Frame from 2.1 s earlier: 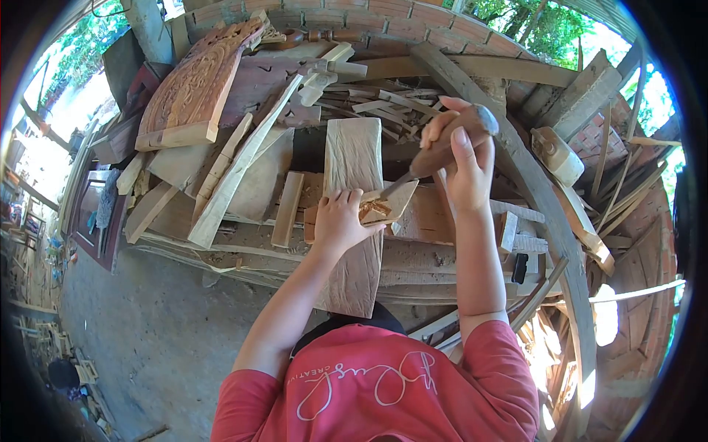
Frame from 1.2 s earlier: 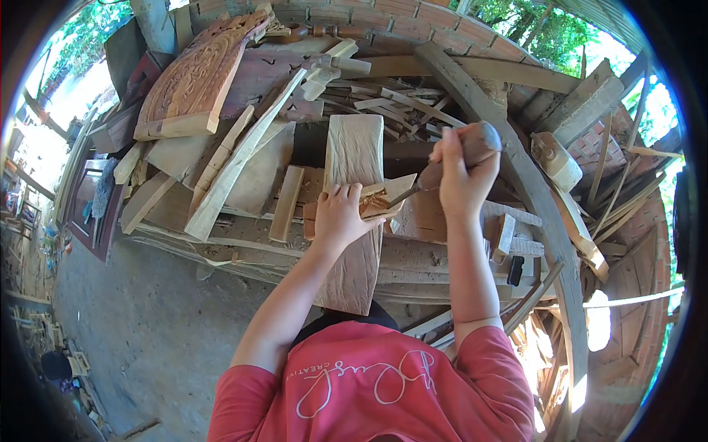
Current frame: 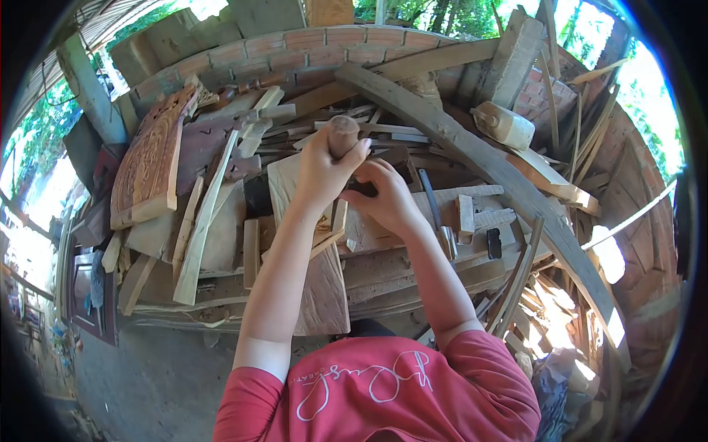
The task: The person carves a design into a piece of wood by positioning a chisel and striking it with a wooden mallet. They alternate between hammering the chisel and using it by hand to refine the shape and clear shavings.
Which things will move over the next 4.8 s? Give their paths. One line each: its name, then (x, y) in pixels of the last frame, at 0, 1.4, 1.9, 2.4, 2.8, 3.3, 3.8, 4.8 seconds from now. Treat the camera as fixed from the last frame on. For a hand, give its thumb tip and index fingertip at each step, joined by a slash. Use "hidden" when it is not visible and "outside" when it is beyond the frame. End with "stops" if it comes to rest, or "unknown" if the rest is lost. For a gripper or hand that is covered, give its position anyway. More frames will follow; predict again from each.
wooden-handled chisel: (342, 139) (360, 153) (380, 161) (377, 162) (371, 163) (373, 167) (368, 175) (376, 172)
long wooden bar mallet: hidden (403, 186) (420, 122) (515, 84) (522, 100) (521, 117) (389, 145) (399, 223)
left hand: (370, 149)/(353, 138) (382, 161)/(368, 156) (393, 170)/(378, 165) (393, 175)/(382, 168) (388, 174)/(380, 166) (390, 178)/(382, 169) (391, 183)/(385, 175) (395, 185)/(386, 174)
right hand: (352, 186)/(360, 165) (424, 217)/(427, 198) (484, 210)/(477, 163) (515, 179)/(492, 131) (518, 184)/(496, 136) (506, 174)/(496, 134) (462, 226)/(461, 180) (407, 232)/(418, 201)

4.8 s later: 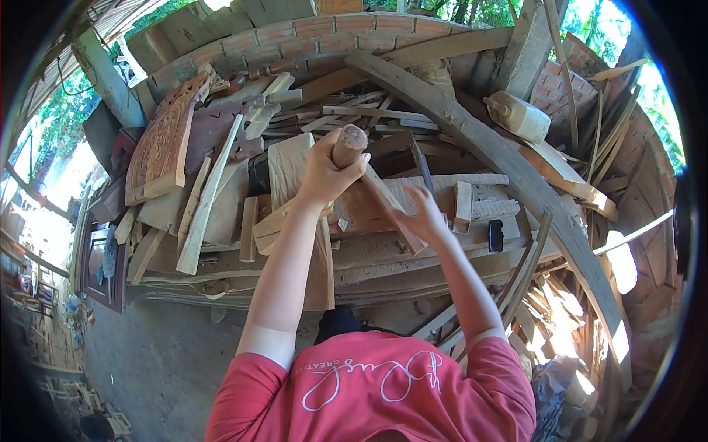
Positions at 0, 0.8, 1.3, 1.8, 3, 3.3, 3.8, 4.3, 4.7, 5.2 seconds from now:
wooden-handled chisel: (346, 149) (341, 180) (341, 183) (375, 191) (327, 153) (307, 151) (287, 150) (282, 130) (309, 145) (296, 143)
long wooden bar mallet: (389, 206) (386, 205) (386, 205) (386, 205) (386, 205) (386, 205) (386, 205) (386, 205) (386, 205) (384, 219)
carved wood block with angled end: (277, 227) (305, 206) (299, 208) (298, 206) (299, 207) (299, 206) (301, 206) (270, 225) stops
left hand: (365, 161)/(357, 151) (321, 219)/(299, 189) (316, 216)/(298, 188) (316, 216)/(296, 191) (316, 217)/(294, 195) (317, 216)/(293, 195) (321, 218)/(294, 188) (321, 148)/(293, 121) (330, 150)/(318, 139) (319, 146)/(308, 144)
right hand: (391, 213)/(407, 183) (352, 160)/(357, 158) (374, 164)/(384, 160) (425, 162)/(426, 166) (346, 103)/(344, 97) (313, 107)/(313, 98) (272, 116)/(277, 101) (262, 143)/(271, 102) (342, 166)/(368, 118) (403, 261)/(413, 234)

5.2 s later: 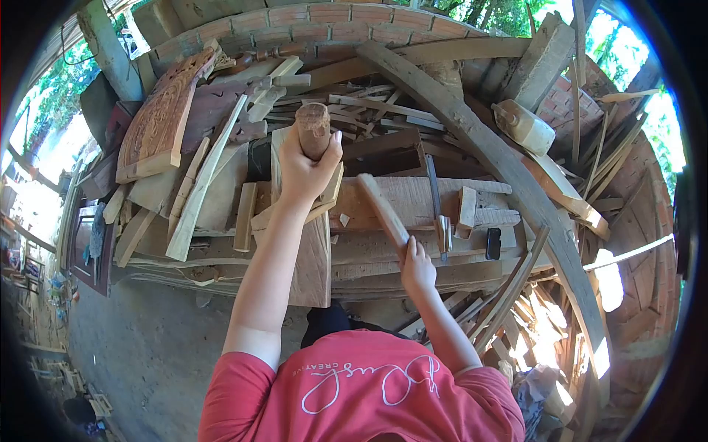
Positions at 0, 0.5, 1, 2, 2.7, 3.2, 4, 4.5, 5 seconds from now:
wooden-handled chisel: (313, 133) (342, 139) (347, 143) (354, 138) (349, 137) (349, 137) (339, 131) stops
long wooden bar mallet: (387, 218) (395, 194) (364, 111) (535, 67) (454, 77) (534, 90) (382, 123) (405, 190) (388, 191)
left hand: (339, 138)/(326, 135) (359, 146)/(345, 136) (361, 155)/(348, 141) (366, 155)/(354, 143) (361, 155)/(351, 143) (361, 156)/(350, 144) (355, 146)/(341, 138) (356, 146)/(347, 134) (360, 146)/(349, 137)
right hand: (403, 262)/(416, 236) (418, 239)/(422, 205) (439, 199)/(434, 130) (506, 169)/(483, 111) (483, 181)/(483, 121) (503, 205)/(478, 136) (436, 209)/(435, 156) (411, 218)/(422, 219) (398, 208)/(414, 192)

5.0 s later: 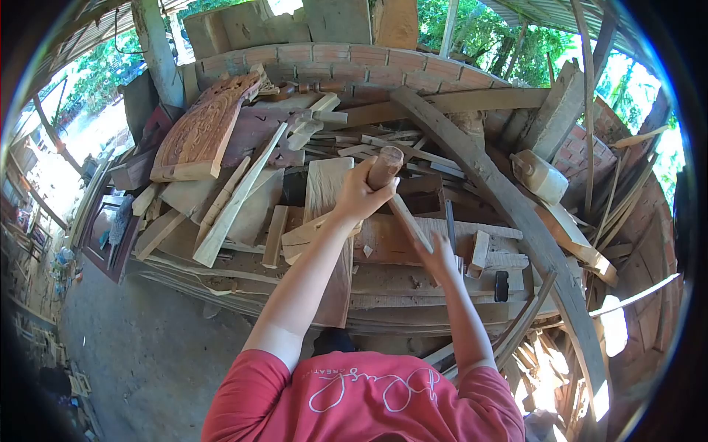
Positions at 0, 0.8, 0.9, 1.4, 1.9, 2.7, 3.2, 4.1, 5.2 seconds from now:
wooden-handled chisel: (383, 169) (363, 186) (366, 192) (352, 219) (370, 219) (368, 199) (399, 190) (375, 183) (338, 183)
carved wood block with angled end: (309, 235) (333, 226) (333, 223) (332, 219) (331, 219) (328, 219) (328, 219) (328, 226) (326, 225)
left hand: (395, 183)/(387, 174) (351, 239)/(339, 203) (351, 237)/(339, 203) (347, 237)/(338, 205) (347, 234)/(332, 210) (348, 235)/(332, 209) (347, 235)/(333, 208) (344, 242)/(337, 211) (344, 242)/(333, 214)
right hand: (419, 244)/(434, 231) (361, 152)/(367, 152) (369, 165)/(375, 165) (375, 256)/(381, 240) (405, 230)/(415, 212) (427, 203)/(410, 192) (461, 153)/(436, 159) (429, 125)/(393, 146) (381, 129)/(354, 163)

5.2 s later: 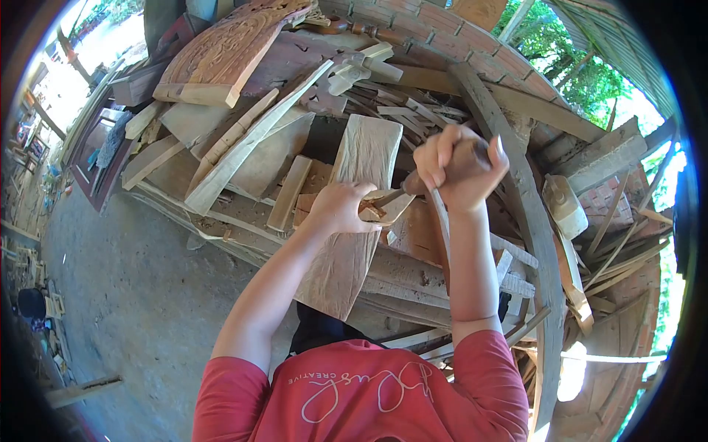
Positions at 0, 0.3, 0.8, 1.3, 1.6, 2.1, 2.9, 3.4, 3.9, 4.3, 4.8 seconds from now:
wooden-handled chisel: (418, 181) (435, 153) (455, 182) (493, 246) (500, 268) (502, 260) (450, 226) (447, 180) (452, 170) (458, 178) (474, 210)
carved wood block with angled end: (364, 208) (368, 207) (369, 206) (337, 197) (314, 203) (375, 222) (369, 226) (376, 227) stops
left hand: (376, 229)/(370, 191) (376, 229)/(370, 191) (382, 230)/(369, 177) (334, 214)/(311, 200) (290, 207)/(308, 207) (368, 249)/(347, 206) (359, 247)/(361, 203) stops
right hand: (504, 138)/(448, 163) (496, 104)/(464, 115) (523, 180)/(503, 172) (550, 256)/(539, 251) (555, 276)/(545, 272) (572, 273)/(557, 271) (538, 220)/(479, 236) (516, 116)/(472, 148) (514, 111)/(476, 134) (525, 133)/(490, 145) (558, 191)/(516, 195)

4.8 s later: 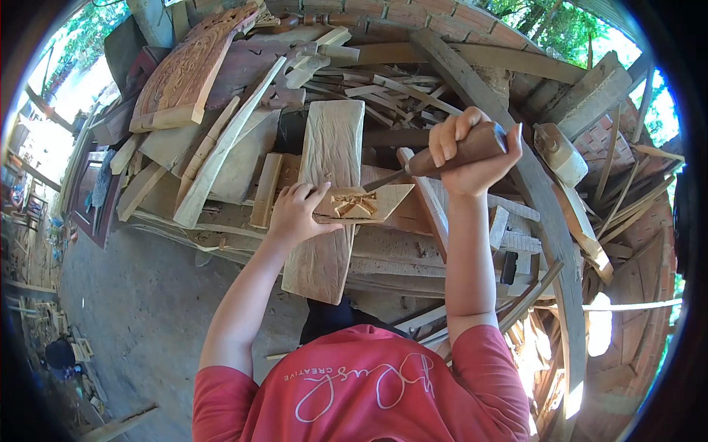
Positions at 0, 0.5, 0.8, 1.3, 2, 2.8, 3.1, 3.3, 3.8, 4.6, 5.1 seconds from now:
wooden-handled chisel: (424, 164) (415, 160) (388, 152) (415, 178) (397, 185) (411, 164) (388, 163) (376, 160) (365, 155) (368, 131) (387, 131)
right hand: (519, 122)/(466, 136) (510, 126)/(445, 119) (497, 110)/(401, 112) (492, 170)/(453, 150) (450, 183)/(427, 164) (488, 152)/(446, 120) (473, 143)/(433, 119) (432, 142)/(407, 125) (409, 122)/(383, 118) (374, 58)/(380, 86) (404, 70)/(407, 77)

